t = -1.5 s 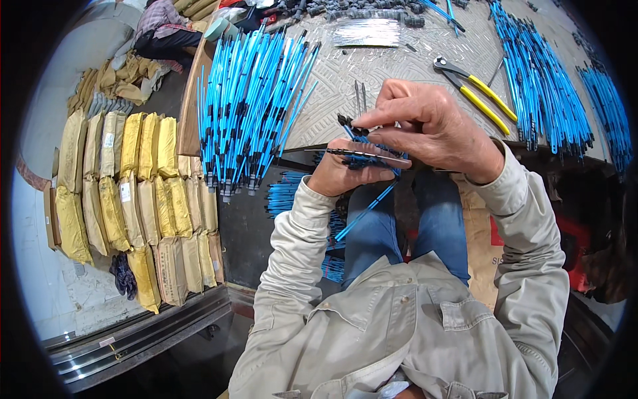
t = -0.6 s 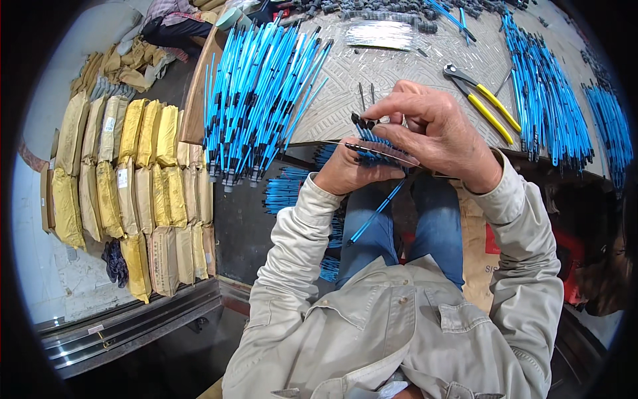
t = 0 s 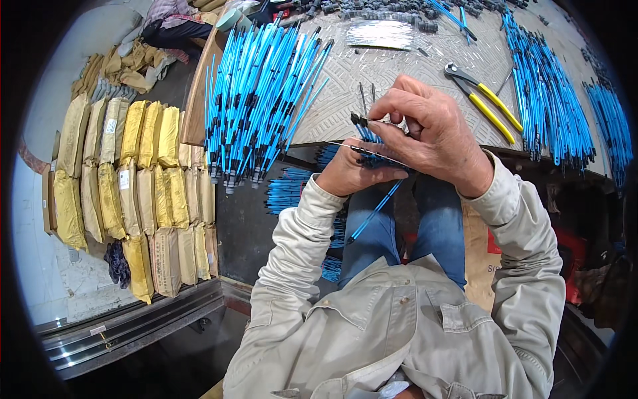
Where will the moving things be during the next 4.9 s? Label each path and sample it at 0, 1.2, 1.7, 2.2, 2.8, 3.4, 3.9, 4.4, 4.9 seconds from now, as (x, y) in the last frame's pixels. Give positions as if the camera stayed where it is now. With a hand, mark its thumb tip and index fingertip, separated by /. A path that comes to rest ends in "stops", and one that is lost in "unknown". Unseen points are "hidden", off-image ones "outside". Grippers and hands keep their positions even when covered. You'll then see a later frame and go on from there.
bundle of blue umbrella ribs with black joints: (375, 152) (378, 159) (385, 153) (388, 145) (388, 155) (385, 164) (379, 172) (391, 170) (387, 165)
left hand: (399, 179)/(404, 162) (399, 182)/(405, 158) (405, 185)/(413, 164) (406, 182)/(419, 163) (401, 187)/(411, 174) (396, 190)/(408, 173) (389, 215)/(402, 182) (364, 232)/(369, 174) (333, 227)/(330, 155)
right hand: (379, 125)/(381, 119) (370, 144)/(377, 127) (413, 149)/(431, 131) (429, 141)/(437, 136) (390, 144)/(371, 116) (393, 147)/(375, 121) (394, 141)/(376, 114) (397, 147)/(380, 125) (396, 133)/(380, 113)

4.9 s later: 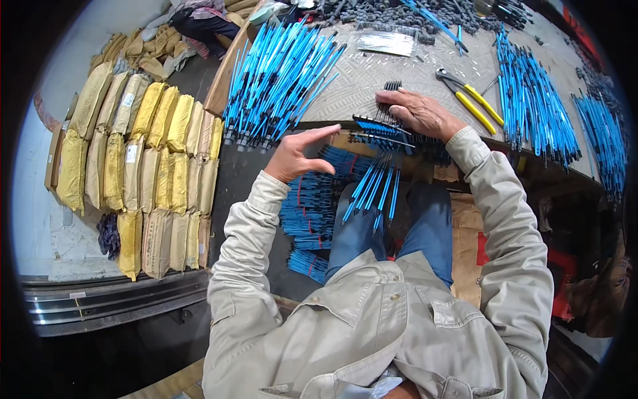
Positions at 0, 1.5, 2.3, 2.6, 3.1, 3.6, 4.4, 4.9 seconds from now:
bundle of blue umbrella ribs with black joints: (383, 138) (386, 142) (391, 122) (385, 140) (382, 137) (383, 142) (379, 149) (372, 151)
left hand: (332, 180)/(337, 122) (376, 136)/(399, 109) (381, 111)/(406, 90) (381, 151)/(398, 112) (379, 159)/(396, 114) (378, 161)/(393, 114) (377, 169)/(392, 118) (386, 167)/(394, 116)
right hand: (392, 110)/(380, 97) (418, 88)/(416, 85) (424, 74)/(425, 76) (411, 88)/(412, 87) (413, 85)/(413, 81) (406, 88)/(408, 84) (413, 74)/(404, 78) (368, 162)/(371, 148)

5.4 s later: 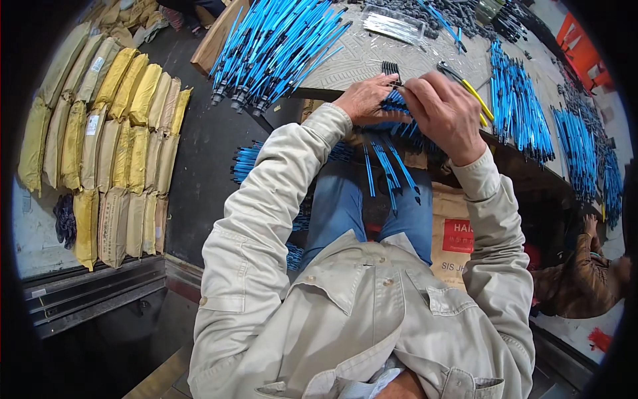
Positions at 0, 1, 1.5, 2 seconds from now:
bundle of blue umbrella ribs with black joints: (395, 112) (454, 133) (449, 180) (458, 169)
left hand: (405, 130)/(400, 91) (439, 161)/(450, 122) (437, 195)/(439, 203) (454, 32)/(465, 24)
right hand: (406, 96)/(417, 85) (458, 120)/(450, 95) (448, 153)/(436, 154) (453, 159)/(444, 158)

